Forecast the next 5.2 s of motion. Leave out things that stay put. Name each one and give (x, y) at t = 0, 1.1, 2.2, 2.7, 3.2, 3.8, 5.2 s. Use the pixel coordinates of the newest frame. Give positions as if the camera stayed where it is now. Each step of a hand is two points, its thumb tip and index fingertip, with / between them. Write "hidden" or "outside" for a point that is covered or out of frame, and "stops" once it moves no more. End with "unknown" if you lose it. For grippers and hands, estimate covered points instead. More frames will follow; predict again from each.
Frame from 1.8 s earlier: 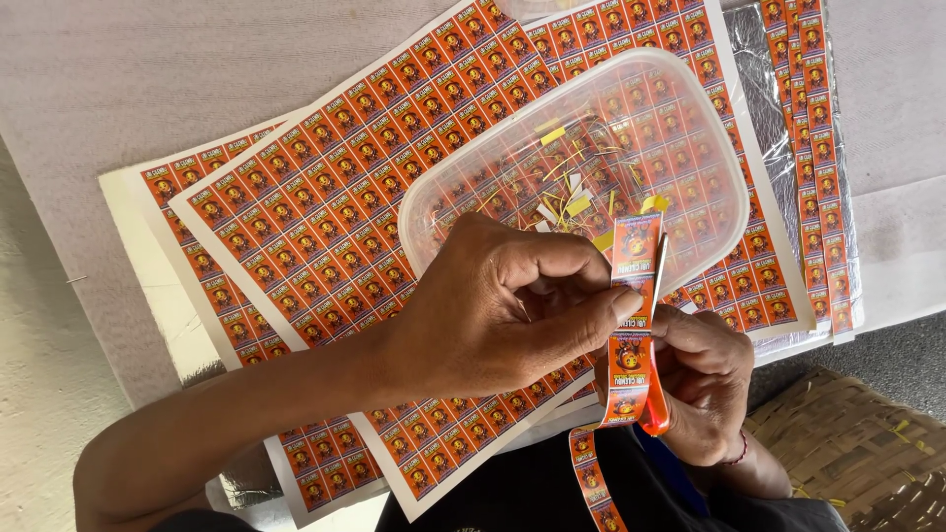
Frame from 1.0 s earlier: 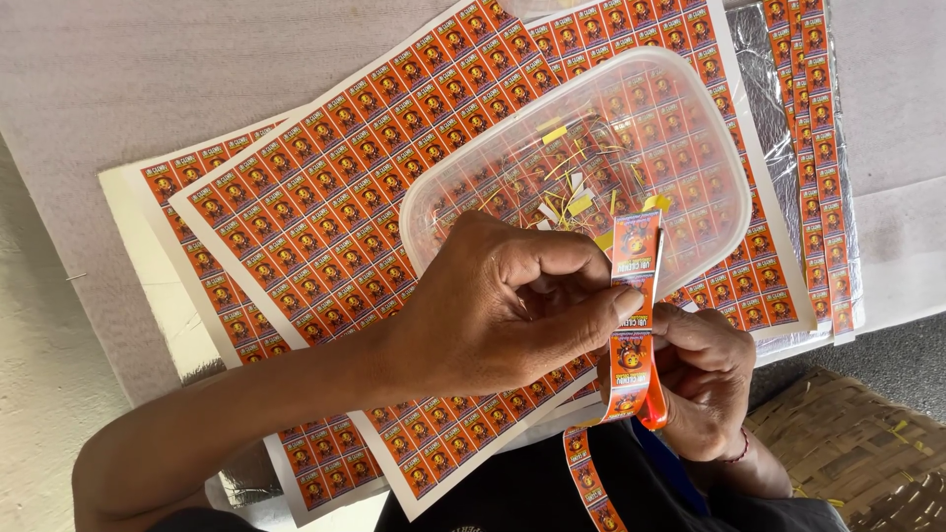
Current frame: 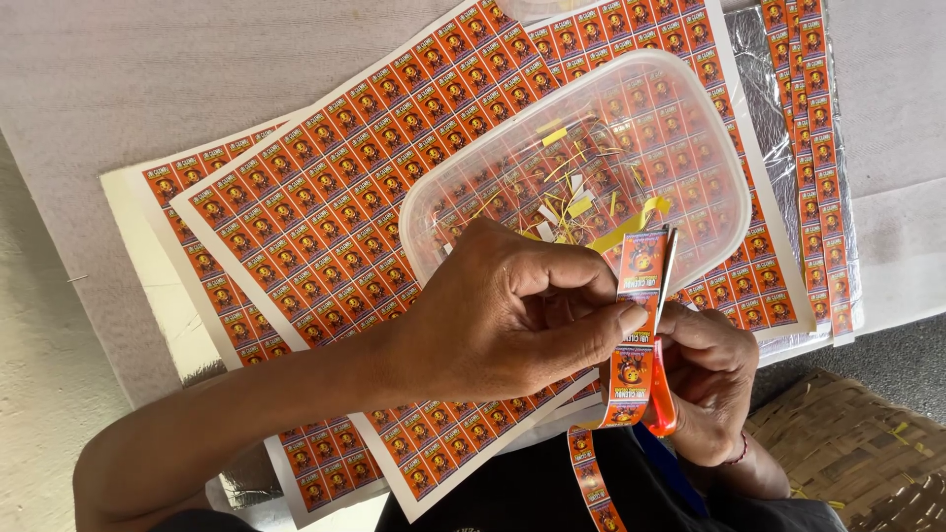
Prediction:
strip of orange printed labels: (630, 393) (628, 391) (597, 326) (609, 321) (602, 297) (564, 251) (590, 295)
red-handled scissors: (658, 343) (657, 340) (858, 225) (747, 241) (741, 195) (731, 198) (693, 160)
left hand: (644, 319)/(597, 351) (647, 307)/(586, 344) (608, 266)/(589, 286) (627, 258)/(617, 278) (610, 220)/(611, 214) (545, 155)/(566, 135) (591, 186)/(598, 171)
right hand: (621, 375)/(616, 339) (629, 378)/(612, 319) (730, 261)/(783, 239) (644, 282)/(698, 236) (666, 281)/(670, 219) (642, 272)/(664, 209) (605, 248)/(637, 179)

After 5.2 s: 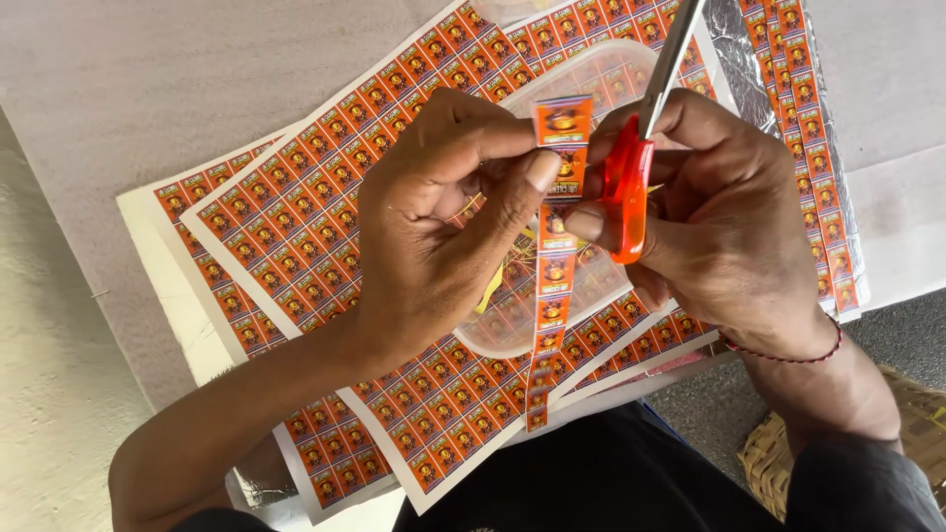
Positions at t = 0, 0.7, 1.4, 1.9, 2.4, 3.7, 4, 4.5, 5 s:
strip of orange printed labels: (556, 269) (564, 234) (541, 211) (528, 208) (567, 174) (534, 58) (536, 45) (485, 50) (510, 68)
red-handled scissors: (643, 133) (679, 106) (675, 108) (664, 114) (801, 42) (736, 89) (699, 123) (763, 152) (651, 287)
left hand: (544, 164)/(552, 149) (559, 181)/(545, 117) (509, 124)/(509, 127) (490, 112)/(486, 138) (547, 214)/(557, 192) (582, 202)/(569, 152) (583, 215)/(564, 117) (549, 175)/(544, 127) (574, 216)/(547, 154)
right hand: (568, 224)/(595, 156) (592, 201)/(624, 130) (625, 161)/(662, 108) (602, 171)/(646, 110) (725, 146)/(720, 74) (628, 166)/(684, 114) (601, 198)/(655, 148) (646, 215)/(694, 146) (631, 368)/(613, 292)

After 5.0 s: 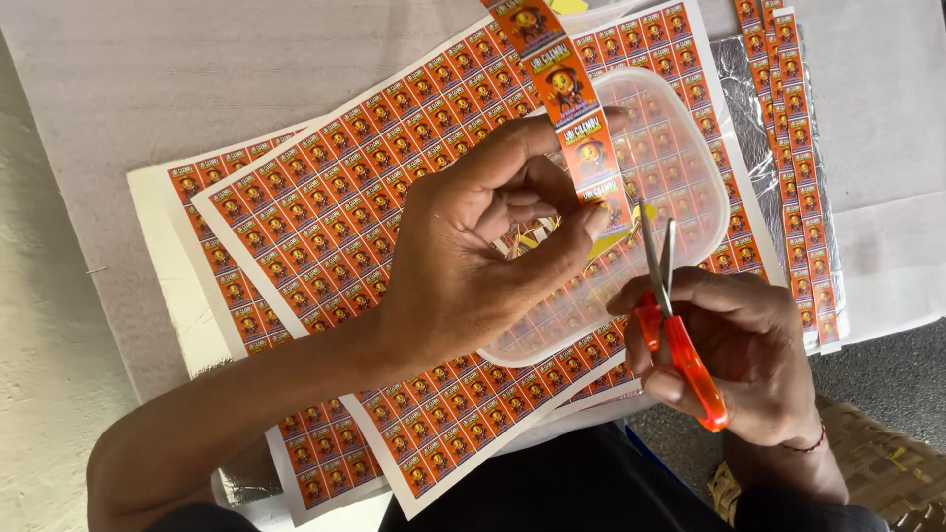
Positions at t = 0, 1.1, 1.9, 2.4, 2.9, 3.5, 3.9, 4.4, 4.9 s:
strip of orange printed labels: (562, 86) (583, 94) (568, 86) (584, 99) (590, 101) (586, 99) stops
red-handled scissors: (664, 304) (654, 299) (746, 308) (662, 308) stops
left hand: (606, 228)/(588, 168) (621, 244)/(605, 193) (606, 225)/(586, 155) (625, 250)/(622, 187) (629, 257)/(628, 200) (628, 254)/(621, 196) (626, 259)/(630, 188) (629, 257)/(629, 187) (631, 265)/(612, 199)
right hand: (642, 380)/(626, 307) (637, 367)/(620, 305) (721, 396)/(702, 322) (657, 393)/(634, 317) (657, 388)/(624, 315) (657, 390)/(624, 312) (647, 382)/(628, 313) (643, 381)/(623, 315) (652, 382)/(628, 325)

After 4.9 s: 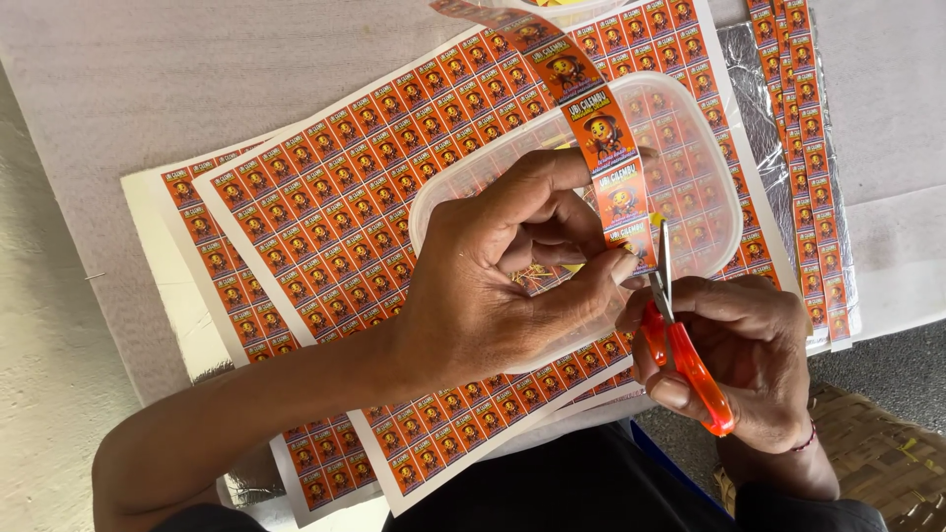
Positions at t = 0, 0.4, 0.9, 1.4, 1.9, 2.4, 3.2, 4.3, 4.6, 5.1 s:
strip of orange printed labels: (579, 95) (579, 93) (579, 94) (580, 93) (581, 92) (581, 94) (581, 91) (580, 95) (565, 84) (605, 107)
red-handled scissors: (665, 309) (663, 306) (661, 306) (659, 304) (658, 303) (657, 304) (658, 306) (762, 276) (695, 328) (661, 339)
left hand: (632, 270)/(612, 202) (631, 270)/(615, 199) (633, 268)/(613, 201) (632, 271)/(617, 190) (632, 278)/(614, 186) (631, 268)/(621, 188) (634, 282)/(619, 187) (632, 268)/(626, 177) (613, 225)/(598, 116) (632, 258)/(637, 152)
right hand: (654, 390)/(631, 328) (647, 383)/(635, 329) (648, 386)/(629, 322) (642, 382)/(626, 318) (639, 381)/(626, 321) (636, 377)/(631, 321) (633, 379)/(632, 325) (647, 309)/(703, 265) (671, 417)/(643, 336) (645, 419)/(623, 340)

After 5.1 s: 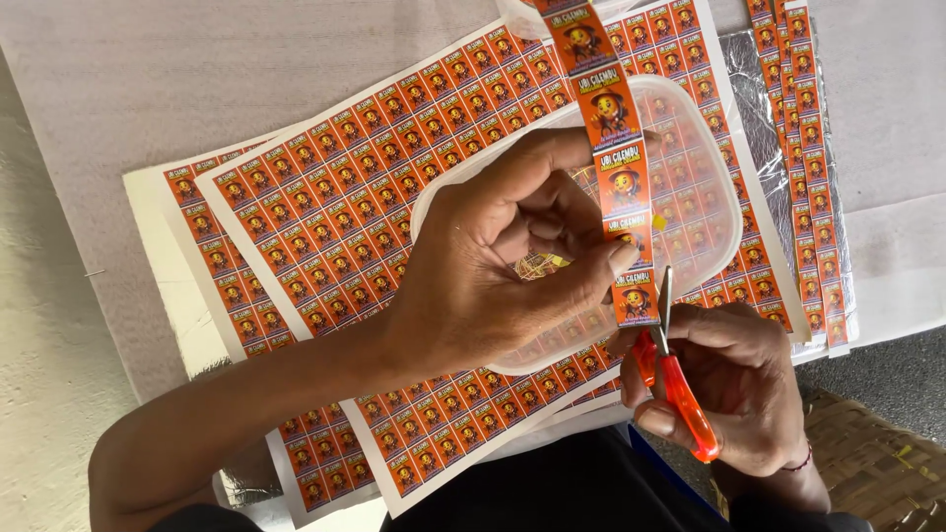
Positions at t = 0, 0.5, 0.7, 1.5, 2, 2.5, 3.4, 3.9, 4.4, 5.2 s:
strip of orange printed labels: (608, 111) (619, 112) (618, 109) (614, 112) (614, 113) (613, 112) (612, 113) (615, 110) (600, 107) (594, 130)
red-handled scissors: (661, 343) (660, 332) (661, 329) (661, 326) (660, 326) (658, 326) (655, 323) (654, 328) (775, 264) (733, 306)
left hand: (633, 261)/(638, 156) (643, 281)/(641, 191) (645, 277)/(638, 192) (640, 281)/(630, 184) (636, 282)/(632, 185) (640, 279)/(634, 183) (637, 280)/(624, 185) (638, 278)/(629, 178) (628, 261)/(611, 144) (625, 248)/(618, 149)
right hand: (644, 422)/(622, 343) (630, 398)/(624, 332) (630, 398)/(624, 328) (628, 392)/(621, 325) (624, 388)/(621, 335) (616, 384)/(619, 333) (615, 381)/(621, 326) (617, 386)/(622, 344) (658, 324)/(705, 261) (633, 343)/(682, 290)

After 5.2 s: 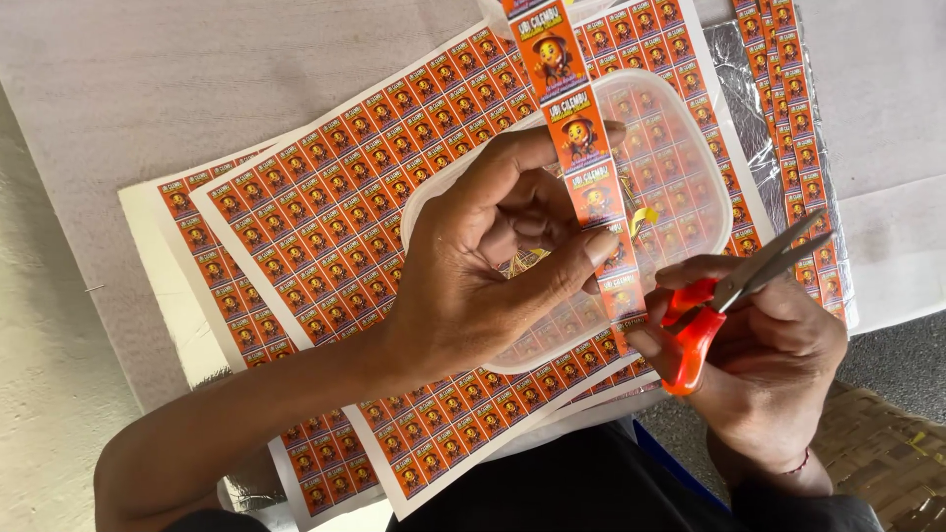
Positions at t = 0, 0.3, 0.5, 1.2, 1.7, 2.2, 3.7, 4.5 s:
strip of orange printed labels: (576, 130) (572, 124) (549, 128) (572, 137) (601, 142) (585, 138) (586, 152) (585, 156)
red-handled scissors: (724, 299) (732, 292) (720, 314) (664, 358) (655, 341) (648, 330) (644, 323) (641, 315)
left hand: (608, 245)/(597, 147) (619, 256)/(602, 145) (587, 243)/(552, 153) (613, 257)/(606, 155) (627, 277)/(621, 183) (614, 261)/(631, 173) (612, 254)/(577, 262) (616, 247)/(569, 254)
right hand: (627, 339)/(673, 285) (632, 337)/(673, 278) (673, 394)/(675, 326) (634, 418)/(639, 402) (618, 400)/(620, 339) (622, 408)/(605, 335) (605, 389)/(608, 335) (619, 387)/(606, 323)

